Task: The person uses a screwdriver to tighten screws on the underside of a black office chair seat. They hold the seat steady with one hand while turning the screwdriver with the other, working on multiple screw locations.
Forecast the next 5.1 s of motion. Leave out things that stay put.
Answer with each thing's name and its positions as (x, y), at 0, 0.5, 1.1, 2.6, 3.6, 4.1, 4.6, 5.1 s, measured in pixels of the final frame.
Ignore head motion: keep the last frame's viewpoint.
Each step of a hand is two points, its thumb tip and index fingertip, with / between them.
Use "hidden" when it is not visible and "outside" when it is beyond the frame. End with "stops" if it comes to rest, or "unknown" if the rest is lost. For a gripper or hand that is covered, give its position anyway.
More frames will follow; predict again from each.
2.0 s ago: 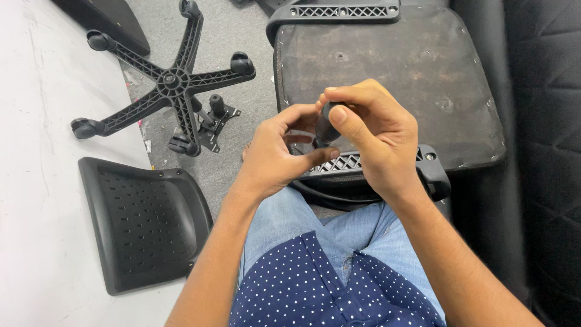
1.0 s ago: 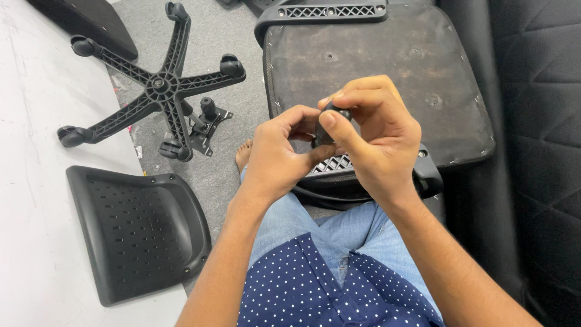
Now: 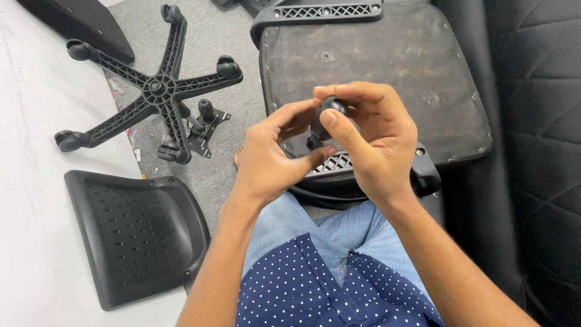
left hand: (332, 153)/(319, 106) (329, 149)/(324, 108) (335, 150)/(322, 113) (334, 144)/(325, 108) (331, 147)/(322, 113) (329, 151)/(328, 113) (331, 150)/(330, 112) (332, 146)/(326, 112)

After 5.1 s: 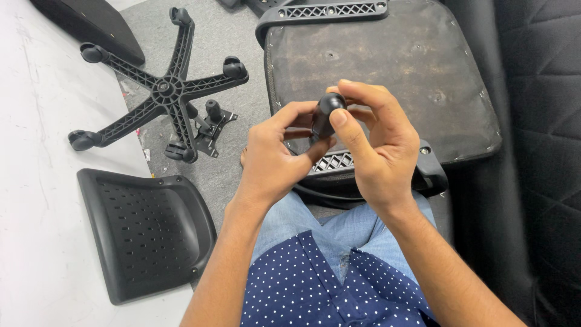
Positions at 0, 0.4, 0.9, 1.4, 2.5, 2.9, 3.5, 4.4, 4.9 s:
right hand: (336, 117)/(343, 89) (342, 117)/(345, 91) (354, 112)/(350, 92) (332, 118)/(336, 93) (346, 114)/(341, 96) (347, 112)/(341, 91) (334, 110)/(339, 88) (344, 118)/(343, 94) (330, 116)/(339, 86)

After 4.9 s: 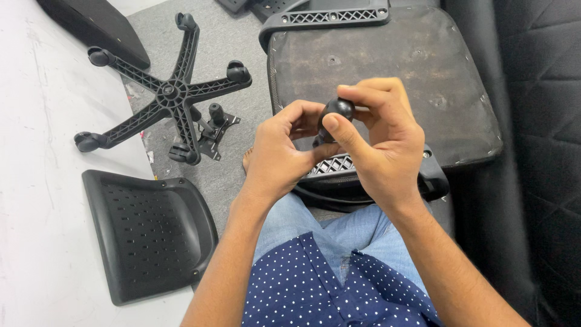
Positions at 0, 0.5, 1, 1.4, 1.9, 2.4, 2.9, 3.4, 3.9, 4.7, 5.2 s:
left hand: (343, 147)/(332, 117) (336, 146)/(331, 106) (338, 145)/(330, 111) (340, 145)/(332, 116) (345, 149)/(333, 111) (337, 142)/(333, 105) (336, 141)/(330, 106) (339, 143)/(329, 109) (343, 148)/(330, 114) (344, 150)/(335, 112) (339, 147)/(335, 107)
right hand: (331, 119)/(340, 90) (338, 114)/(342, 92) (347, 120)/(346, 97) (342, 126)/(347, 98) (332, 116)/(338, 83) (347, 109)/(352, 78) (351, 114)/(346, 92) (339, 118)/(338, 91) (334, 116)/(340, 92) (333, 118)/(341, 89) (348, 117)/(349, 90)

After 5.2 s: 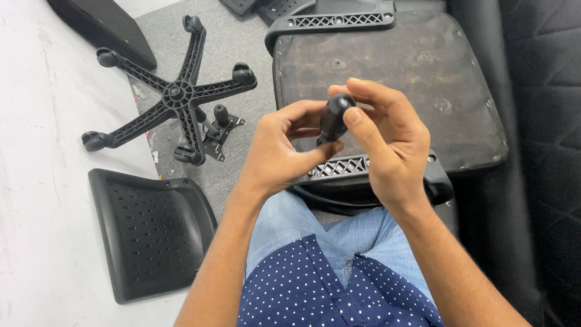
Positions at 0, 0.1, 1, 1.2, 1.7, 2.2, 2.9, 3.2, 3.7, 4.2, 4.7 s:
black-handled screwdriver: (333, 121) (332, 121) (335, 121) (334, 118) (332, 119) (336, 122) (337, 118) (339, 120) (337, 124) (351, 110) (366, 117)
left hand: (343, 150)/(340, 110) (344, 149)/(336, 116) (345, 145)/(331, 115) (342, 145)/(340, 107) (344, 145)/(334, 113) (346, 148)/(334, 114) (344, 142)/(333, 116) (342, 148)/(341, 113) (339, 152)/(343, 117) (312, 180)/(313, 162) (310, 176)/(313, 163)
right hand: (353, 120)/(355, 94) (350, 120)/(346, 99) (337, 117)/(344, 88) (355, 117)/(355, 90) (341, 120)/(345, 96) (336, 117)/(342, 86) (343, 128)/(351, 92) (361, 116)/(354, 92) (355, 115)/(347, 95) (350, 98)/(360, 76) (357, 103)/(396, 87)

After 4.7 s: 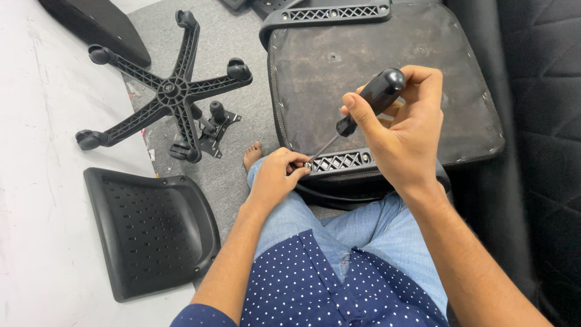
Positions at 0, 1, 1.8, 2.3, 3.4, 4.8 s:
black-handled screwdriver: (360, 111) (320, 117) (327, 122) (319, 121) (324, 106) (326, 116)
right hand: (351, 97)/(390, 80) (322, 128)/(330, 86) (322, 123)/(336, 99) (316, 125)/(319, 89) (325, 92)/(338, 41) (336, 103)/(333, 84)

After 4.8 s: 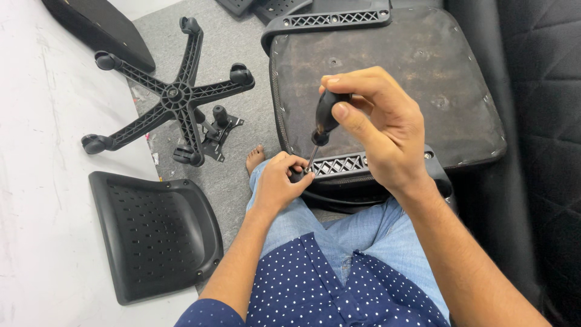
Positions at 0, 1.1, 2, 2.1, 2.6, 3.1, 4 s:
black-handled screwdriver: (325, 120) (323, 132) (406, 129) (405, 146) (436, 159) (423, 157) (505, 102)
left hand: (312, 176)/(306, 166) (312, 178)/(306, 168) (301, 152)/(302, 147) (315, 148)/(320, 147) (350, 187)/(346, 153) (331, 183)/(330, 150) (416, 168)/(419, 147)
right hand: (335, 107)/(333, 89) (341, 121)/(327, 107) (381, 132)/(390, 109) (385, 153)/(391, 132) (423, 187)/(428, 138) (409, 183)/(419, 145) (571, 59)/(528, 74)

